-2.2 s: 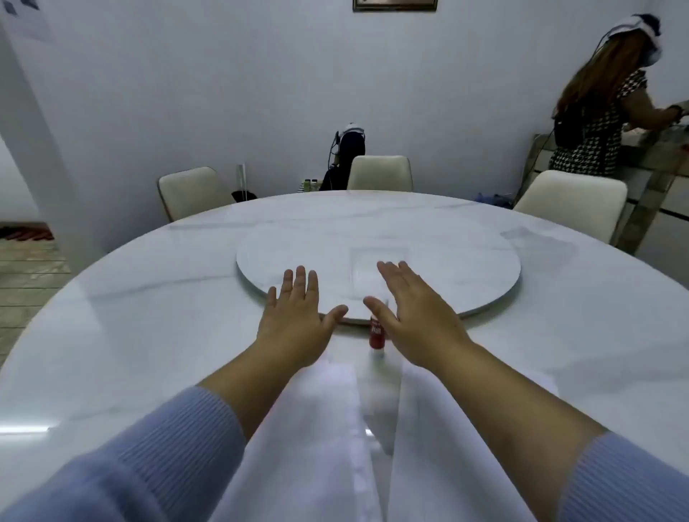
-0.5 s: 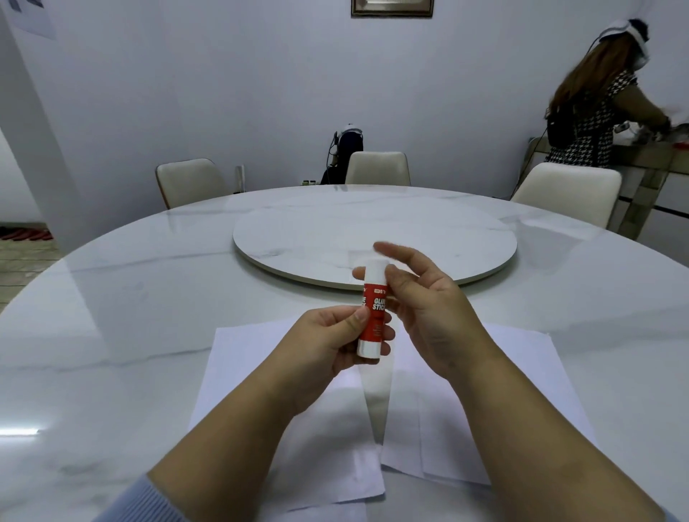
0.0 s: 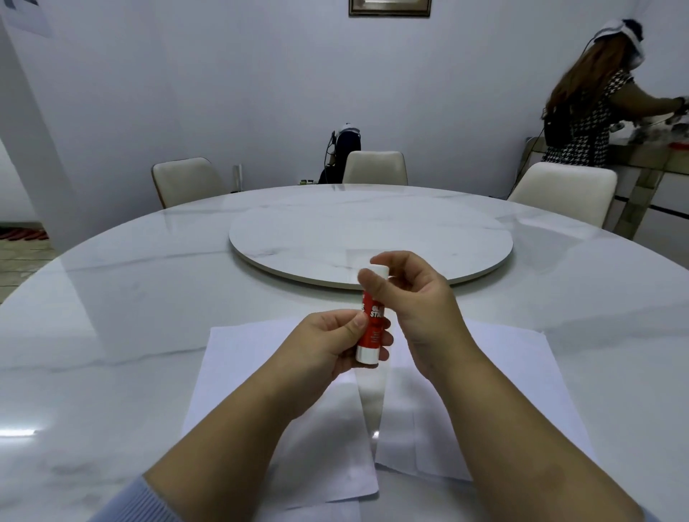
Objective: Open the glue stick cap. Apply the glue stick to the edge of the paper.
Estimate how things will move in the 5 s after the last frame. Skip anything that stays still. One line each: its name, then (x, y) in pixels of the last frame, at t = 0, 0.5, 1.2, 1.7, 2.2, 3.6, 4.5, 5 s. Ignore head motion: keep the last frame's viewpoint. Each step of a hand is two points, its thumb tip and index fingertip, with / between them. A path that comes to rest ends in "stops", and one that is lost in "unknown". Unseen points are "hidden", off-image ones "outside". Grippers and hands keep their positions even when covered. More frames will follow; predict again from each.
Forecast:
red and white glue stick: (371, 321) (368, 313) (361, 309) (321, 279) (314, 291) (334, 280) (341, 287) (333, 284)
small white glue stick cap: (378, 273) (372, 271) (367, 269) (420, 220) (391, 298) (384, 297) stops
left hand: (365, 312)/(389, 324) (359, 307)/(386, 317) (353, 302)/(382, 315) (312, 274)/(339, 279) (318, 288)/(319, 286) (336, 284)/(341, 272) (341, 292)/(342, 275) (335, 289)/(336, 273)
right hand: (359, 273)/(367, 264) (371, 270)/(366, 250) (371, 270)/(359, 256) (406, 224)/(417, 206) (393, 299)/(389, 288) (362, 287)/(351, 345) (378, 288)/(347, 349) (366, 288)/(348, 327)

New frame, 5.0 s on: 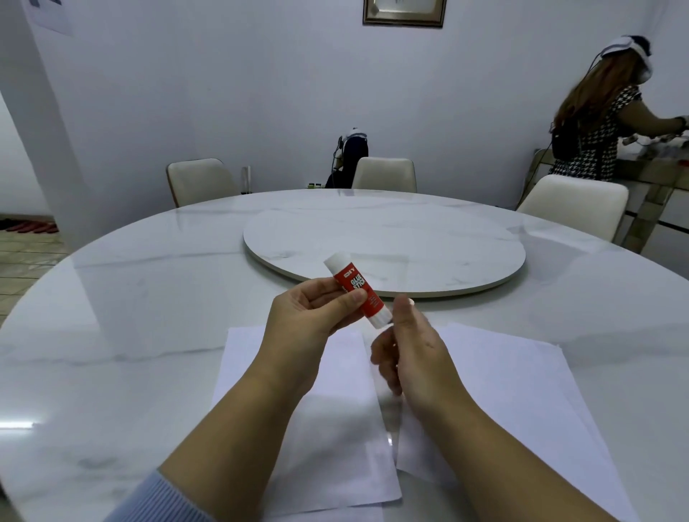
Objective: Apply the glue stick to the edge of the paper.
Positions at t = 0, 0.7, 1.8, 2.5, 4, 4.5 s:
red and white glue stick: (358, 291) (363, 290) (358, 287) (421, 276) (380, 343) (438, 331)
left hand: (363, 295)/(361, 279) (363, 297)/(364, 280) (360, 294)/(360, 280) (339, 292)/(335, 277) (342, 362)/(343, 327) (341, 377)/(348, 336)
right hand: (392, 296)/(371, 334) (394, 299)/(374, 374) (370, 311)/(365, 336) (441, 275)/(443, 294) (376, 331)/(379, 341) (455, 298)/(447, 326)

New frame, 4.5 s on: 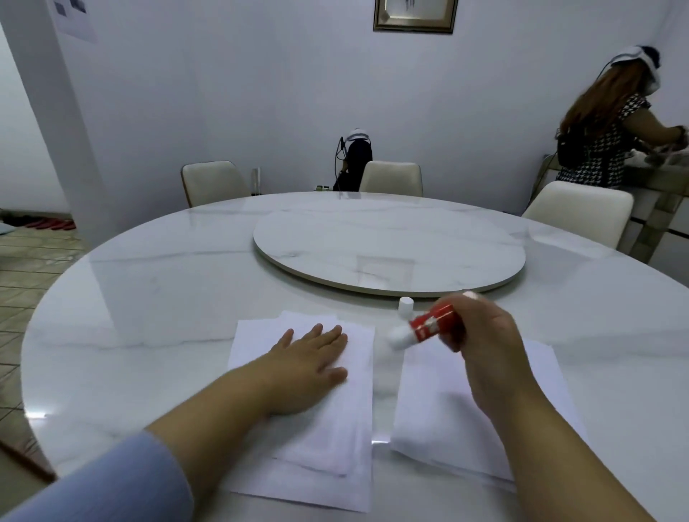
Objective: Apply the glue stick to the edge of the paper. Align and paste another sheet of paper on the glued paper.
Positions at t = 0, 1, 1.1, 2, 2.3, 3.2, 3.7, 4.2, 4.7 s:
red and white glue stick: (431, 324) (395, 354) (398, 377) (400, 317) (370, 335) (431, 315) (388, 349) (434, 276) (378, 285)
white paper sheet: (321, 390) (307, 401) (306, 402) (326, 421) (325, 418) (310, 396) (299, 408) (288, 407) (286, 402)
white paper sheet: (307, 481) (309, 489) (208, 400) (208, 400) (208, 400) (301, 461) hidden hidden hidden
left hand: (342, 367)/(350, 330) (351, 387)/(354, 342) (351, 386)/(354, 342) (346, 387)/(350, 338) (343, 385)/(346, 339) (340, 397)/(353, 355) (360, 411)/(366, 355) (354, 410)/(361, 354) (355, 408)/(361, 350)
right hand: (447, 294)/(439, 320) (389, 332)/(397, 348) (395, 349)/(400, 361) (407, 304)/(398, 306) (367, 330)/(363, 329) (442, 295)/(436, 319) (389, 334)/(387, 348) (437, 292)/(436, 273) (371, 297)/(379, 285)

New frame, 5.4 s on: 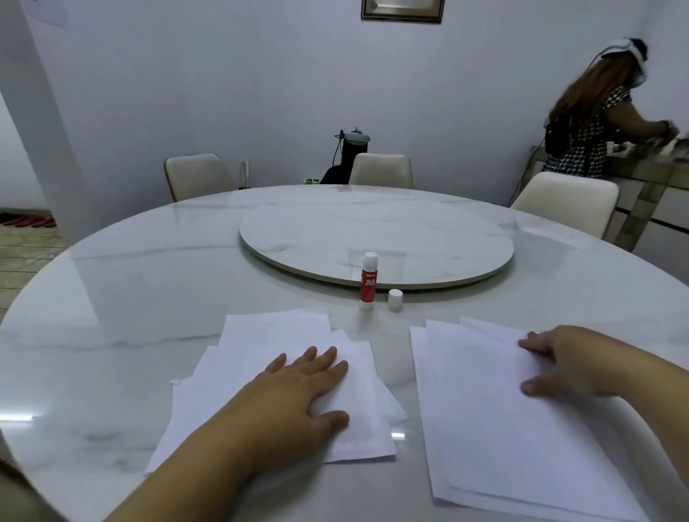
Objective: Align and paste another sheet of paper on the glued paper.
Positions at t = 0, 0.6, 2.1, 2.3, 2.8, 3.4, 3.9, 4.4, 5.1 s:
white paper sheet: (515, 409) (518, 385) (298, 395) (297, 395) (295, 396) (296, 408) (308, 407) (293, 402) (292, 403)
left hand: (350, 402)/(355, 346) (356, 376)/(362, 330) (227, 396)/(230, 388) (225, 398)/(230, 388) (221, 404)/(226, 393) (214, 389)/(224, 373) (315, 368)/(308, 328) (265, 368)/(253, 329) (250, 365)/(234, 324)
right hand: (517, 391)/(518, 338) (528, 374)/(538, 333) (374, 403)/(381, 390) (374, 408)/(380, 393) (372, 416)/(381, 400) (375, 400)/(391, 371) (327, 372)/(342, 332) (327, 374)/(351, 333) (334, 371)/(359, 320)

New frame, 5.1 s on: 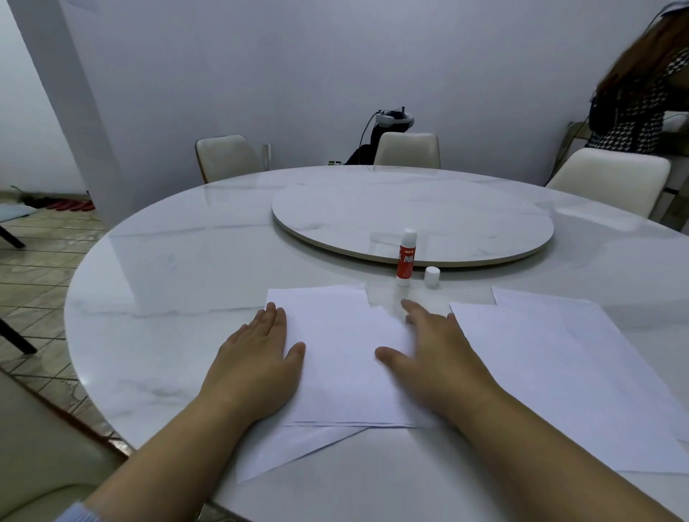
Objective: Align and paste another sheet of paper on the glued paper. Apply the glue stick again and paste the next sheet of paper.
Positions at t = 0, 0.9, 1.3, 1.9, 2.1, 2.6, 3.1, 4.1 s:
red and white glue stick: (406, 258) (406, 258) (406, 258) (408, 249) (419, 236) (421, 294) (428, 365) (417, 299)
white paper sheet: (342, 367) (531, 208) (485, 250) (498, 261) stops
white paper sheet: (285, 444) (285, 444) (285, 444) (338, 379) (335, 381) (320, 375) (319, 376) (367, 393)
left hand: (296, 334)/(278, 295) (316, 336)/(310, 298) (329, 344)/(323, 298) (340, 355)/(326, 302) (340, 362)/(329, 307) (381, 344)/(373, 305) (381, 344)/(375, 304) (392, 354)/(383, 309)
right hand: (377, 342)/(400, 294) (554, 256)/(561, 219) (507, 268)/(527, 260) (399, 248)/(415, 248) (408, 239)/(402, 237) (410, 294)/(412, 284) (420, 367)/(418, 364) (411, 295)/(408, 295)

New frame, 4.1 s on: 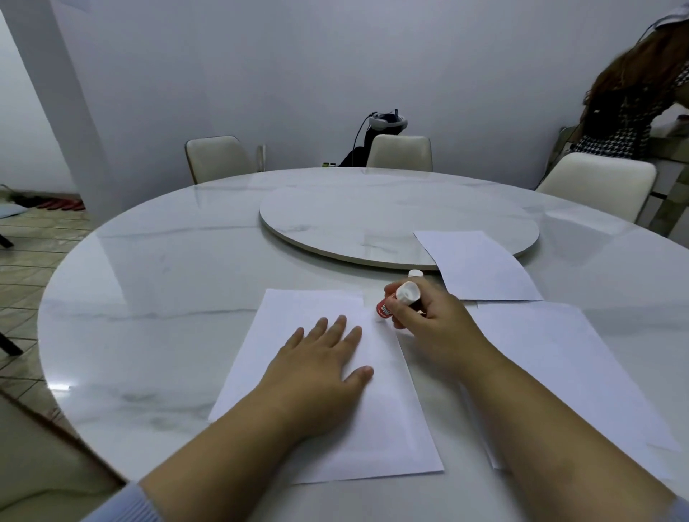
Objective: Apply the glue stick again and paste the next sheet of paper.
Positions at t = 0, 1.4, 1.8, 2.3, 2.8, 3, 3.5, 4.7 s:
red and white glue stick: (394, 303) (403, 321) (440, 371) (426, 299) (365, 312) (382, 315) (407, 356) (392, 258)
white paper sheet: (344, 398) (320, 405) (317, 403) (339, 415) (333, 412) (333, 413) (334, 414) (359, 394)
left hand: (369, 359)/(363, 313) (379, 394)/(373, 331) (371, 393)/(373, 332) (363, 392)/(352, 330) (359, 364)/(342, 314) (359, 364)/(341, 313) (348, 360)/(340, 315) (402, 382)/(342, 325)
right hand: (389, 299)/(386, 299) (398, 315)/(390, 317) (433, 347)/(417, 361) (427, 283)/(417, 290) (358, 316)/(348, 300) (377, 314)/(367, 309) (403, 341)/(389, 350) (382, 275)/(404, 244)

